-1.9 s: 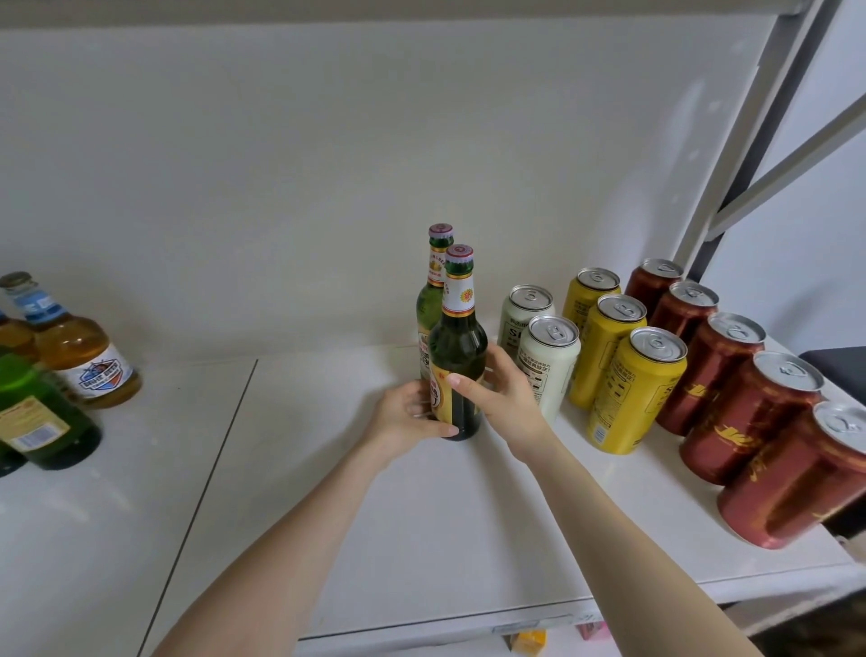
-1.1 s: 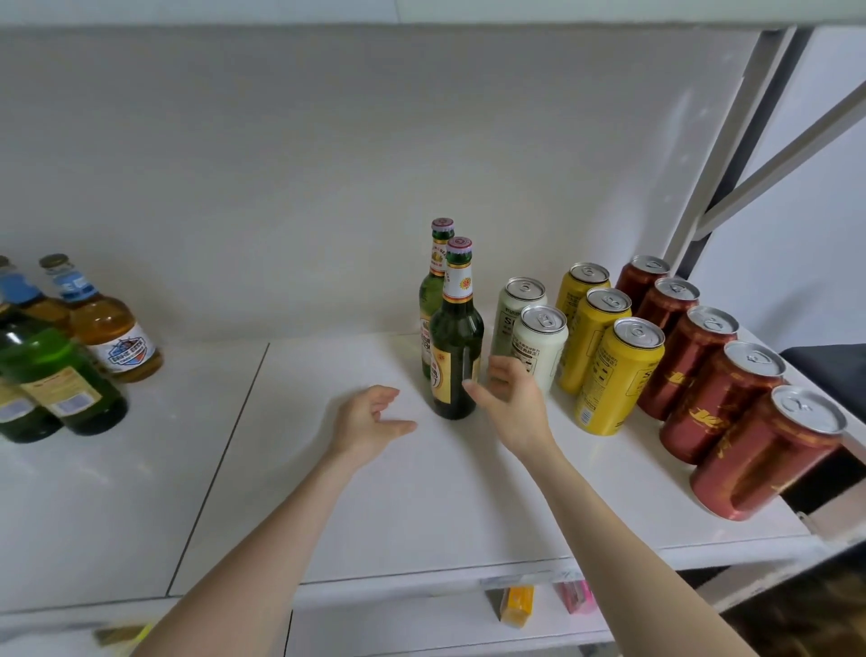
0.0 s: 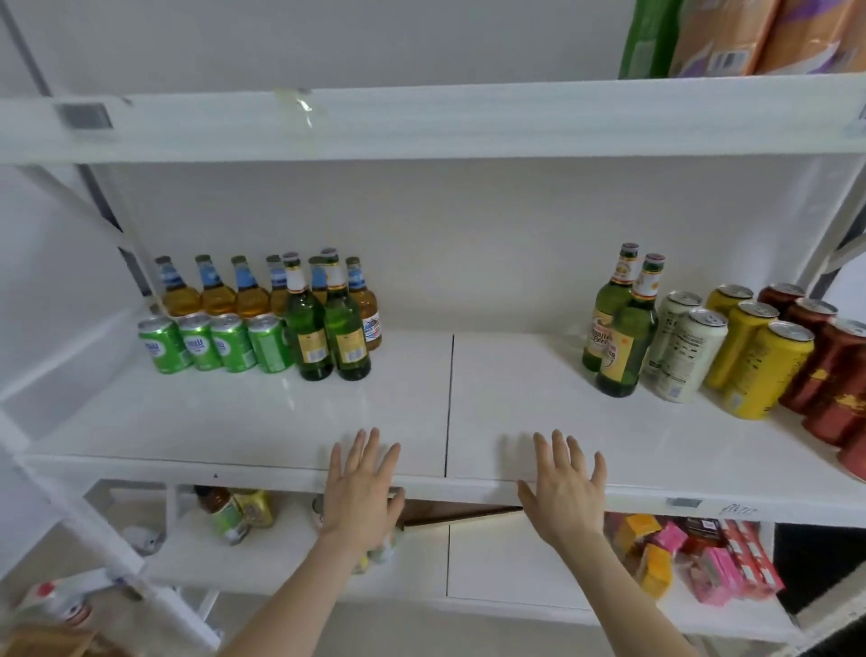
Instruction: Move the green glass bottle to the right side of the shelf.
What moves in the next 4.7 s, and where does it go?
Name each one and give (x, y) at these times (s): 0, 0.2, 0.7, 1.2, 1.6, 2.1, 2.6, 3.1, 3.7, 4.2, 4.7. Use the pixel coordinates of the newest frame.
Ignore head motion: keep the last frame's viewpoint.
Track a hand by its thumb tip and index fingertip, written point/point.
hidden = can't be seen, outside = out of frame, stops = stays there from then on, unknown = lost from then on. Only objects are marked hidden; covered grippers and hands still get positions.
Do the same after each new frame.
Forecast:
green glass beer bottle: (345, 329) (345, 329) (345, 329) (345, 329) (345, 329) (337, 322) (330, 329) (309, 368) (280, 397) (422, 447) (579, 416)
green glass beer bottle: (307, 331) (307, 331) (307, 331) (307, 331) (307, 331) (315, 331) (303, 340) (254, 370) (244, 387) (358, 426) (491, 398)
left hand: (404, 482)/(396, 436) (358, 482)/(353, 435) (310, 432)/(309, 393) (257, 395)/(258, 358) (296, 366)/(286, 330) (323, 355)/(315, 326) (309, 366)/(310, 338) (255, 393)/(272, 376) (248, 411)/(257, 387) (371, 454)/(371, 424) (505, 427)/(493, 396)
right hand: (518, 473)/(539, 428) (466, 471)/(492, 427) (388, 422)/(417, 391) (327, 380)/(363, 354) (335, 346)/(372, 323) (328, 336)/(339, 311) (324, 342)/(341, 321) (320, 360)/(334, 356) (303, 390)/(323, 382) (437, 426)/(455, 416) (568, 402)/(584, 392)

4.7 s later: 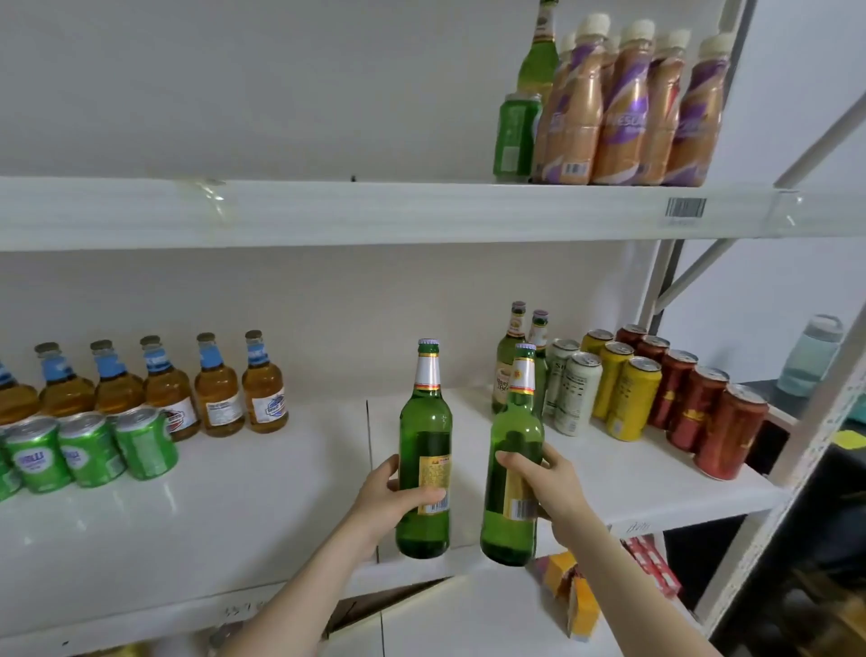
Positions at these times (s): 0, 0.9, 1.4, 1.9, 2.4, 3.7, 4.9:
green glass beer bottle: (514, 469) (598, 419) (557, 402) (552, 402) (542, 403) stops
green glass beer bottle: (425, 463) (537, 446) (512, 432) (513, 433) (508, 441) (571, 433) (570, 432)
left hand: (444, 491)/(426, 461) (564, 474)/(528, 450) (541, 465)/(502, 436) (538, 469)/(502, 438) (531, 492)/(496, 451) (570, 498)/(544, 467) (539, 507)/(508, 471)
right hand: (498, 455)/(510, 442) (586, 418)/(589, 398) (546, 416)/(554, 391) (539, 417)/(549, 390) (562, 426)/(571, 410) (576, 454)/(572, 424) (597, 474)/(602, 440)

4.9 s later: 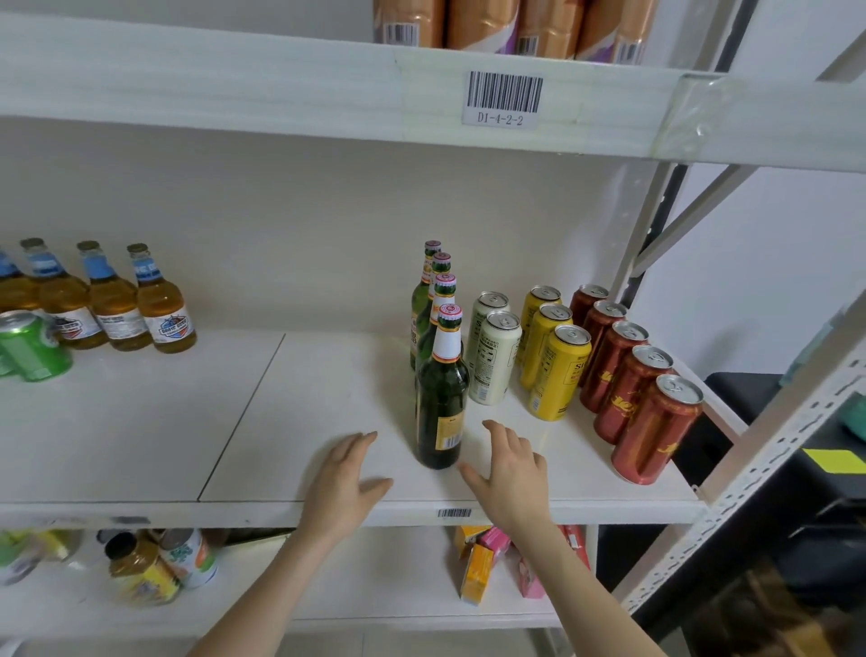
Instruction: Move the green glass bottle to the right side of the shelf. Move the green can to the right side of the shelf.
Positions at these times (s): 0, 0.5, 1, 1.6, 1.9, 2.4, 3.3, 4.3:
green beer can: (32, 345) (32, 345) (32, 345) (32, 345) (32, 345) (32, 345) (28, 347) outside
left hand: (388, 478)/(371, 433) (301, 523)/(291, 462) (107, 534)/(112, 466) outside outside outside (6, 362)/(0, 344) outside
right hand: (460, 454)/(486, 416) (396, 503)/(427, 443) (203, 517)/(252, 452) (64, 442)/(118, 392) outside/(35, 386) outside/(0, 358) (6, 353)/(47, 328) outside

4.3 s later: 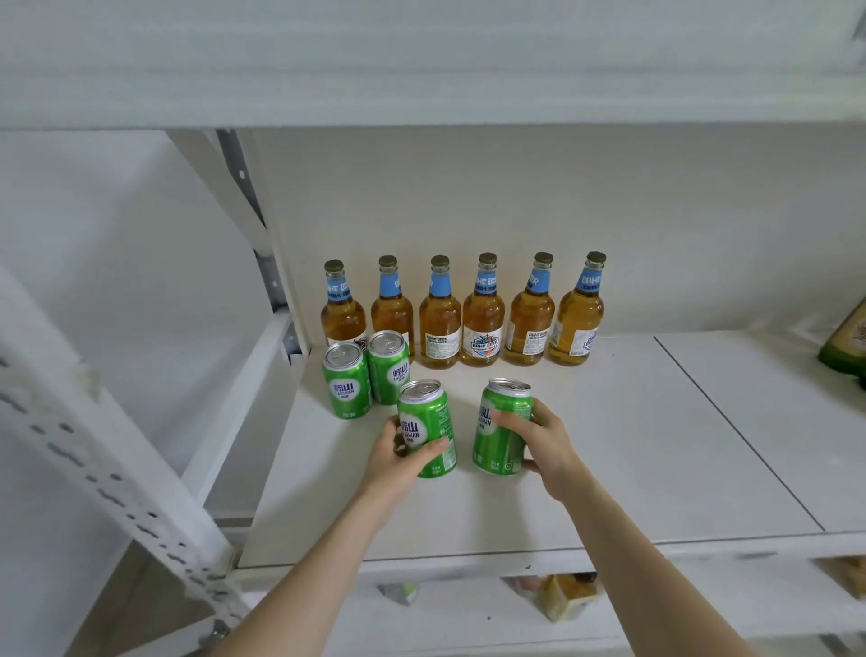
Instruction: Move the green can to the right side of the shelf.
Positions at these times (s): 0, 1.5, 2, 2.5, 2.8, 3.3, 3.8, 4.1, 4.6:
green beer can: (502, 427) (843, 470) outside outside outside (834, 345) (819, 348) (817, 348) (815, 337)
green beer can: (426, 428) (735, 472) (831, 406) outside (848, 385) (806, 361) (806, 368) (789, 370) (862, 392)
left hand: (447, 442)/(424, 418) (753, 488)/(698, 453) (853, 425)/(789, 399) outside/(844, 401) (858, 404)/(809, 383) (820, 381)/(770, 358) (823, 391)/(765, 365) (786, 410)/(757, 375) (835, 433)/(808, 395)
right hand: (490, 414)/(498, 400) (822, 458)/(819, 438) outside outside outside (816, 343)/(822, 322) (803, 347)/(809, 328) (819, 353)/(824, 341) (861, 398)/(858, 372)

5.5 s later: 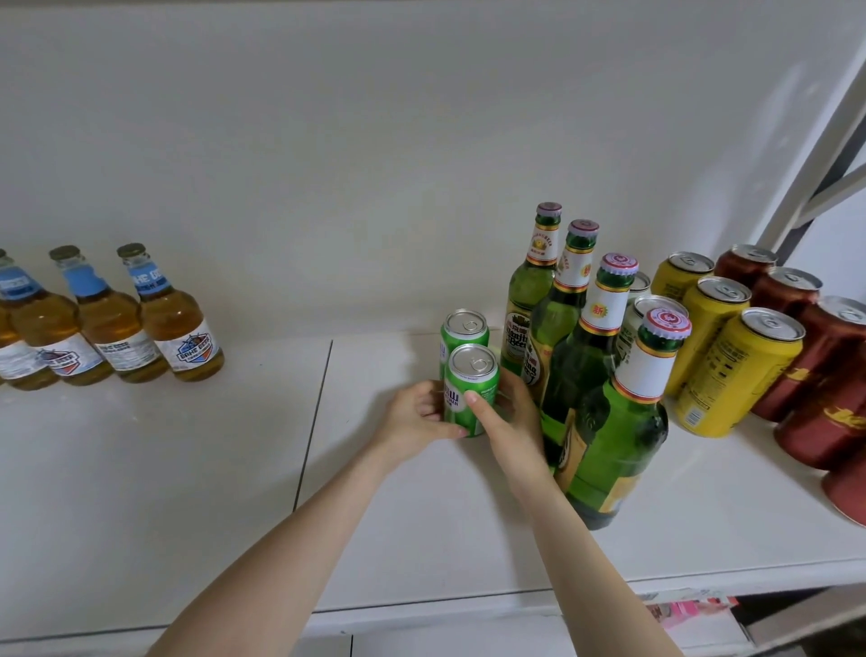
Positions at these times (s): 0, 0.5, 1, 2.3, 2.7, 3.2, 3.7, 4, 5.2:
left hand: (459, 439)/(453, 399) (457, 433)/(451, 392) (401, 428)/(391, 403) outside outside outside outside outside outside
right hand: (465, 393)/(484, 365) (465, 387)/(484, 358) (475, 418)/(503, 390) (67, 616)/(142, 526) outside/(25, 468) outside outside outside outside

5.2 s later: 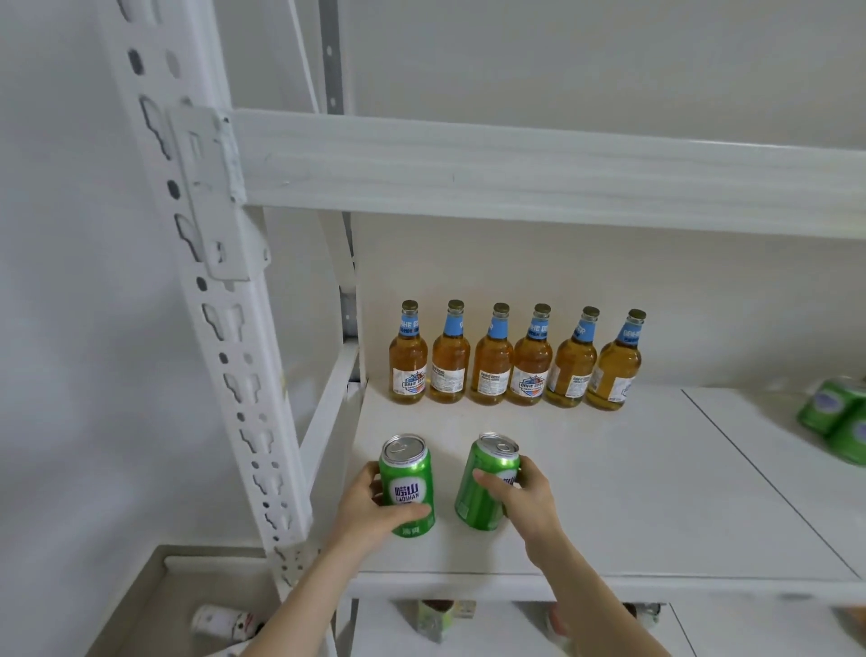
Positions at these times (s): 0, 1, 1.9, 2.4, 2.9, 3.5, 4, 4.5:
green beer can: (487, 481) (753, 589) outside outside outside outside outside outside
green beer can: (407, 485) (638, 589) outside outside outside outside outside outside
left hand: (427, 515)/(400, 472) (671, 625)/(604, 553) outside/(842, 493) outside outside outside/(845, 475) outside/(860, 505) outside
right hand: (477, 475)/(491, 459) (730, 568)/(733, 549) outside outside outside outside outside outside

